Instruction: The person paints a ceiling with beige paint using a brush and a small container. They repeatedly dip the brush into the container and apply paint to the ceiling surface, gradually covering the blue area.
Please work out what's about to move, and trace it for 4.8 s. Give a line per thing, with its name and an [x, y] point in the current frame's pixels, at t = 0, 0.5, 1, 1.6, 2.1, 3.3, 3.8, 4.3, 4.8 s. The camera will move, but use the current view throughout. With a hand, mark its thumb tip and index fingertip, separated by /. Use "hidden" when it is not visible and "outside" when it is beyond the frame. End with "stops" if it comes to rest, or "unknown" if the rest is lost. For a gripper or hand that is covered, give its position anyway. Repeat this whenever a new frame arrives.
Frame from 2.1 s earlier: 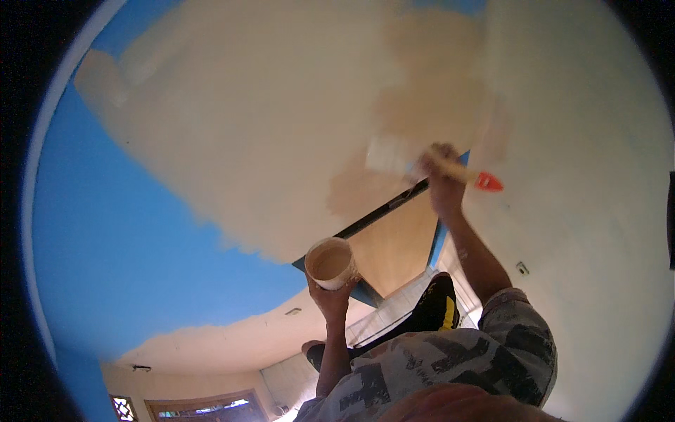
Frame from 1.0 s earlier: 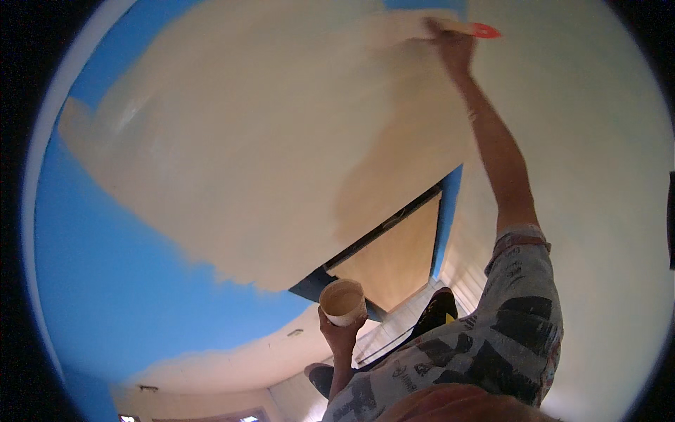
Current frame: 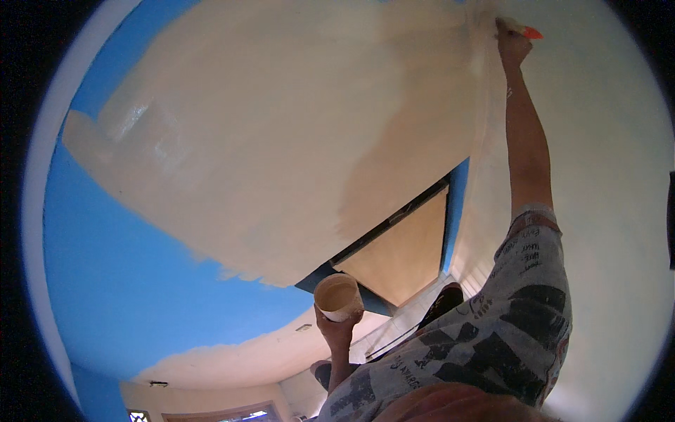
paintbrush with red-tipped handle: [512, 25] [462, 33] [427, 32] [492, 10] outside outside [416, 38] [516, 48] [364, 89]
small white paint container: [337, 296] [341, 295] [340, 296] [346, 293] [352, 292] [331, 301] [327, 300] [326, 303] [344, 294]
left hand: [363, 305]/[328, 289] [365, 305]/[331, 287] [364, 307]/[330, 291] [372, 303]/[336, 288] [378, 303]/[340, 285] [355, 312]/[322, 298] [352, 315]/[320, 299] [353, 315]/[319, 300] [369, 308]/[335, 289]
right hand: [495, 17]/[500, 22] [454, 28]/[456, 25] [400, 30]/[402, 27] [478, 3]/[482, 5] outside outside [384, 33]/[393, 27] [497, 40]/[497, 37] [347, 87]/[357, 79]

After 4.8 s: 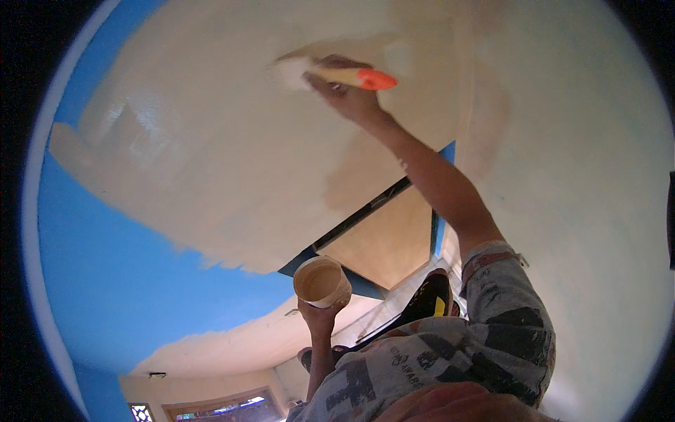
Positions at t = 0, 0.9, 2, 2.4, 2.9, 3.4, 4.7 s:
paintbrush with red-tipped handle: [334, 76] [400, 40] [466, 239] [451, 245] [442, 230] [361, 185] [109, 243]
small white paint container: [321, 282] [313, 303] [310, 322] [310, 316] [286, 307] [231, 287] [170, 270]
left hand: [345, 296]/[313, 277] [338, 316]/[303, 299] [332, 332]/[304, 317] [333, 330]/[302, 314] [302, 316]/[279, 301] [260, 309]/[226, 280] [201, 291]/[153, 260]
right hand: [317, 75]/[328, 66] [386, 37]/[392, 39] [461, 241]/[457, 238] [449, 240]/[446, 237] [434, 223]/[437, 222] [348, 186]/[357, 172] [117, 261]/[105, 242]

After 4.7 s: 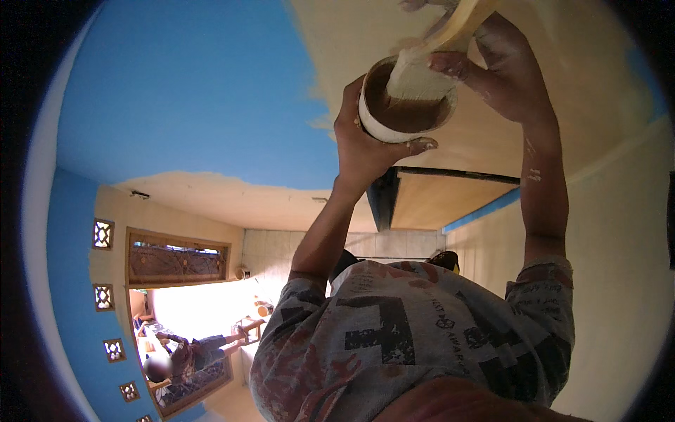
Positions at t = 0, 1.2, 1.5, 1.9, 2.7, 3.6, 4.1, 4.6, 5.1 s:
paintbrush with red-tipped handle: [448, 38] [495, 90] [502, 118] [490, 122] [475, 111] hidden hidden hidden hidden
small white paint container: [405, 101] [396, 111] [395, 121] [392, 116] [391, 108] [362, 119] [360, 122] [374, 129] [366, 136]
left hand: [434, 144]/[378, 75] [429, 144]/[374, 95] [423, 145]/[370, 103] [421, 141]/[368, 101] [415, 133]/[364, 95] [387, 138]/[336, 109] [387, 143]/[338, 117] [396, 152]/[350, 123] [389, 156]/[346, 130]
right hand: [433, 57]/[426, 25] [485, 82]/[485, 70] [497, 102]/[497, 97] [474, 106]/[477, 103] [457, 93]/[459, 85] unknown

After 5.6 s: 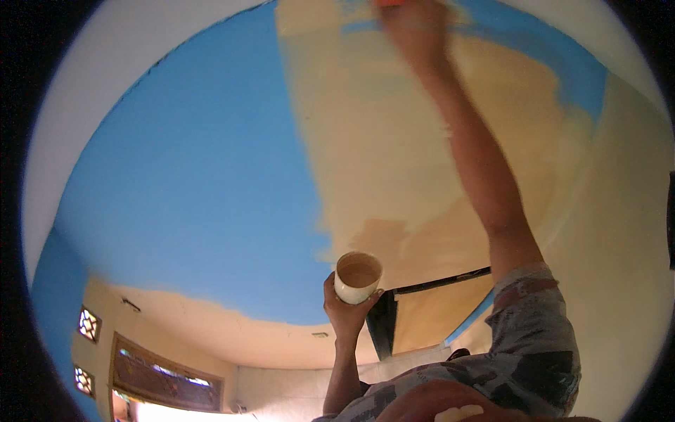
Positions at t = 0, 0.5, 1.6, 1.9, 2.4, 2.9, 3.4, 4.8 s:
paintbrush with red-tipped handle: [390, 2] [527, 27] [563, 65] [395, 40] [460, 23] [317, 13] [502, 33] hidden
small white paint container: [358, 277] [363, 282] [387, 305] [372, 301] [377, 295] [378, 291] [376, 295] [372, 296]
left hand: [379, 290]/[341, 271] [385, 294]/[350, 275] [404, 321]/[370, 299] [391, 315]/[354, 294] [394, 311]/[358, 291] [397, 310]/[362, 288] [394, 310]/[360, 290] [390, 310]/[355, 293]
right hand: outside [512, 9]/[522, 31] [544, 52]/[551, 51] [392, 37]/[381, 26] [451, 14]/[439, 2] [314, 23]/outside [483, 29]/[488, 19] [352, 27]/[362, 19]

